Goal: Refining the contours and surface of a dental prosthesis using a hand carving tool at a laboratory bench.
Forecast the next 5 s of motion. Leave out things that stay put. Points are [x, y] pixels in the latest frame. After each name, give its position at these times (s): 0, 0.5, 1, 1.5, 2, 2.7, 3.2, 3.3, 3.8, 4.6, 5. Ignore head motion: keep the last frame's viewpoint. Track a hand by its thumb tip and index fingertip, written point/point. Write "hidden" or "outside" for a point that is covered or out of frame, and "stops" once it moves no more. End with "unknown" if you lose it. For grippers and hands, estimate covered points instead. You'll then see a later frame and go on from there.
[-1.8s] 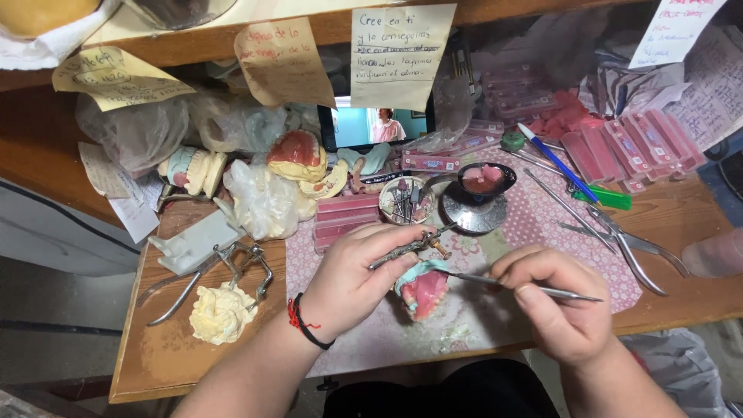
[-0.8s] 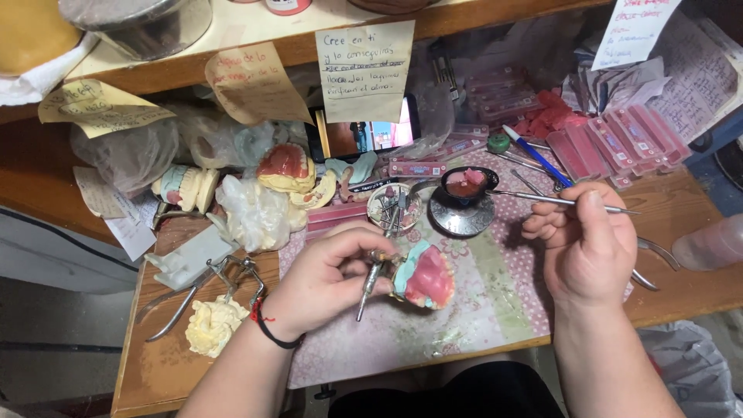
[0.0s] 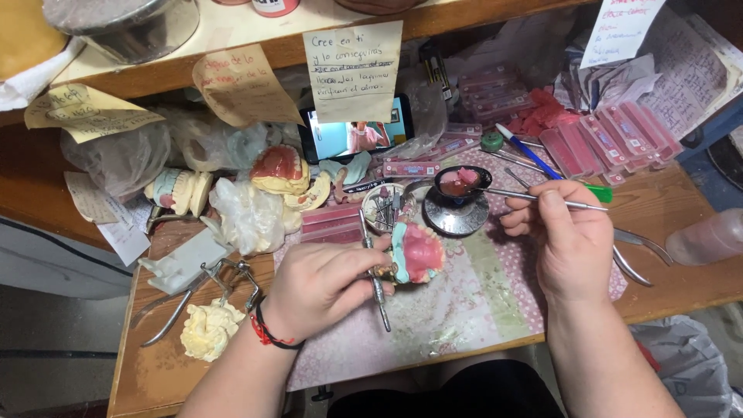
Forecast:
metal wax carving tool: [541, 199] [535, 225] [483, 276] [480, 276] [530, 238] [498, 252] [488, 242] [518, 221] [534, 190] [481, 254] [478, 272]
left hand: [384, 281]/[384, 263] [383, 277]/[387, 256] [384, 287]/[388, 258] [379, 287]/[391, 269] [382, 298]/[381, 268] [384, 297]/[387, 271] [380, 292]/[388, 269] [383, 291]/[388, 267] [389, 282]/[393, 259] [382, 285]/[389, 262] [380, 288]/[385, 264]
right hand: [546, 190]/[535, 190] [547, 217]/[529, 220] [486, 283]/[474, 273] [479, 286]/[469, 272] [547, 236]/[533, 233] [514, 246]/[500, 246] [513, 234]/[495, 236] [543, 210]/[522, 217] [543, 179]/[532, 182] [482, 256]/[470, 252] [474, 285]/[467, 270]

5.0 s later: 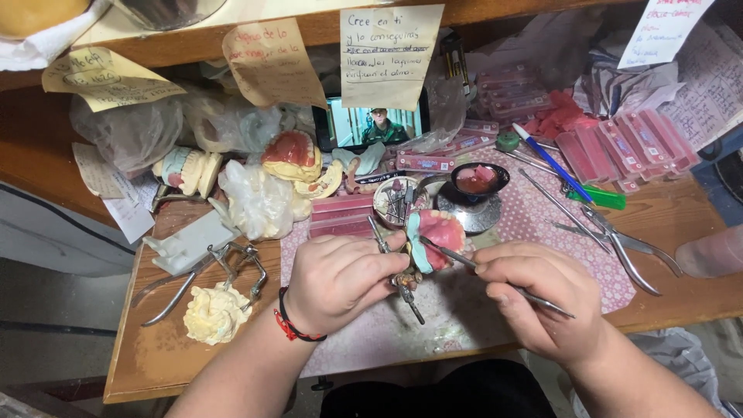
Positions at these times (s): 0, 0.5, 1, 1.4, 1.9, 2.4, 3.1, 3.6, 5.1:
pink wax denture on cast with metal articulator: [430, 244] [426, 233] [423, 226] [419, 224] [414, 228] [409, 228] [415, 227] [408, 226] [399, 214]
metal wax carving tool: [497, 276] [491, 289] [572, 218] [562, 210] [562, 214] [563, 214] [563, 213] [554, 226] [524, 252]
round metal alcohol burner: [469, 210] [469, 210] [469, 210] [469, 210] [469, 210] [469, 210] [469, 210] [469, 210] [460, 228]
left hand: [398, 287]/[402, 262] [404, 257]/[410, 263] [397, 250]/[400, 251] [378, 255]/[398, 251] [403, 264]/[410, 253] [405, 264]/[413, 261] [398, 264]/[406, 262] [401, 264]/[408, 261] [385, 250]/[396, 253]
right hand: [493, 289]/[485, 273] [476, 300]/[473, 286] [575, 211]/[555, 209] [590, 205]/[568, 203] [591, 210]/[569, 207] [593, 208]/[571, 207] [594, 208]/[571, 207] [582, 203]/[562, 217] [543, 219]/[530, 235]

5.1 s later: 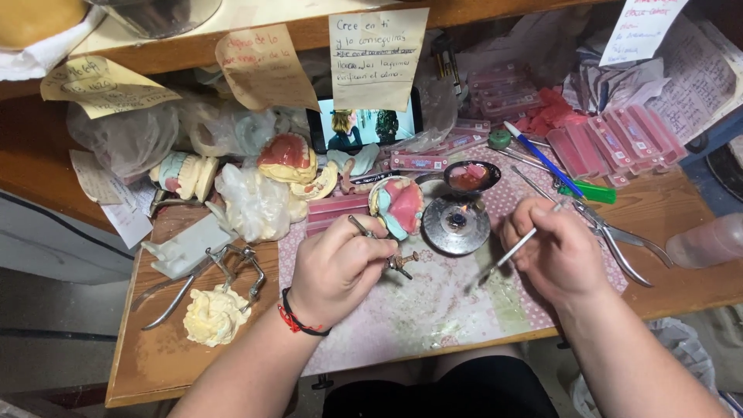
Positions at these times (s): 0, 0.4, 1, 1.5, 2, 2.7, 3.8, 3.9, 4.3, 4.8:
pink wax denture on cast with metal articulator: [395, 211] [396, 212] [386, 211] [387, 211] [394, 214] [393, 214] [392, 211] [392, 212] [394, 215] [405, 224]
metal wax carving tool: [518, 246] [533, 280] [520, 248] [525, 252] [538, 242] [530, 246] [534, 247] [533, 247] [540, 245] [542, 203]
round metal alcohol burner: [455, 224] [457, 238] stops
left hand: [382, 246]/[392, 249] [382, 246]/[390, 248] [389, 253]/[388, 253] [389, 253]/[395, 252] [391, 256]/[399, 255] [387, 255]/[394, 255] [385, 252]/[392, 253] [385, 253]/[391, 253] [389, 257]/[394, 256] [389, 259]/[396, 267]
right hand: [535, 213]/[523, 229] [551, 244]/[547, 272] [535, 217]/[525, 243] [543, 225]/[529, 245] [563, 222]/[547, 237] [544, 222]/[534, 242] [550, 222]/[538, 239] [550, 221]/[538, 239] [563, 220]/[544, 240] [554, 196]/[540, 197]

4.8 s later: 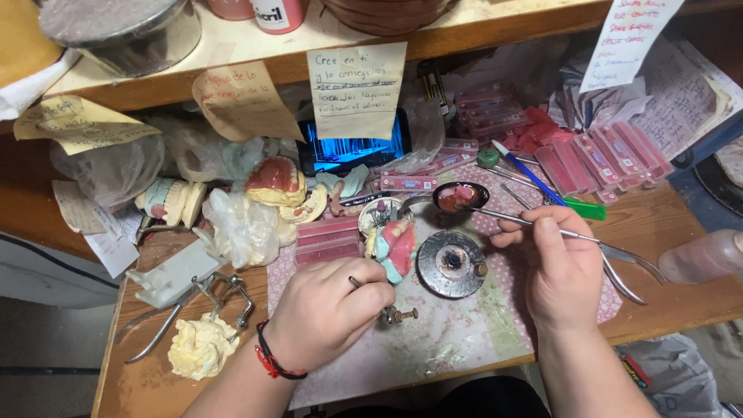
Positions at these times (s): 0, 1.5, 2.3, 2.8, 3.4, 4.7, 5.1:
metal wax carving tool: [531, 224] [468, 304] [462, 308] [454, 306] [526, 255] [532, 263] [527, 266]
left hand: [377, 288]/[384, 295] [372, 292]/[381, 292] [362, 299]/[378, 294] [379, 304]/[371, 296] [356, 306]/[372, 298] [379, 305]/[356, 294] [379, 301]/[359, 293]
right hand: [543, 218]/[529, 218] [478, 322]/[464, 301] [466, 329]/[451, 304] [461, 326]/[444, 302] [547, 243]/[524, 245] [547, 243]/[524, 257] [547, 246]/[526, 261]

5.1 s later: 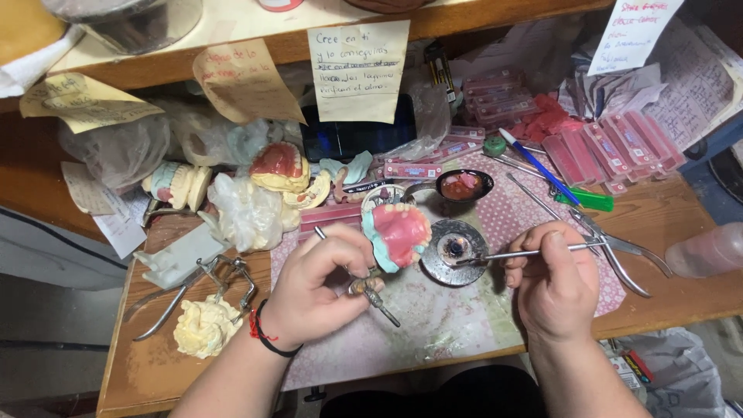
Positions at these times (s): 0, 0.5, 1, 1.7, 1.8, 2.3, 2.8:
pink wax denture on cast with metal articulator: [395, 240] [387, 258] [380, 251] [377, 252] stops
metal wax carving tool: [529, 253] [531, 256] [528, 248] [538, 209] [543, 210] [478, 281] [462, 304]
left hand: [379, 284]/[360, 275] [367, 323]/[363, 306] [369, 308]/[361, 295] [368, 308]/[363, 292] [368, 306]/[362, 292] [373, 298]/[355, 288] [373, 297]/[356, 286]
right hand: [550, 233]/[529, 248] [555, 240]/[534, 250] [557, 230]/[536, 243] [545, 197]/[533, 203] [551, 198]/[539, 203] [494, 281]/[480, 279] [470, 311]/[455, 301]

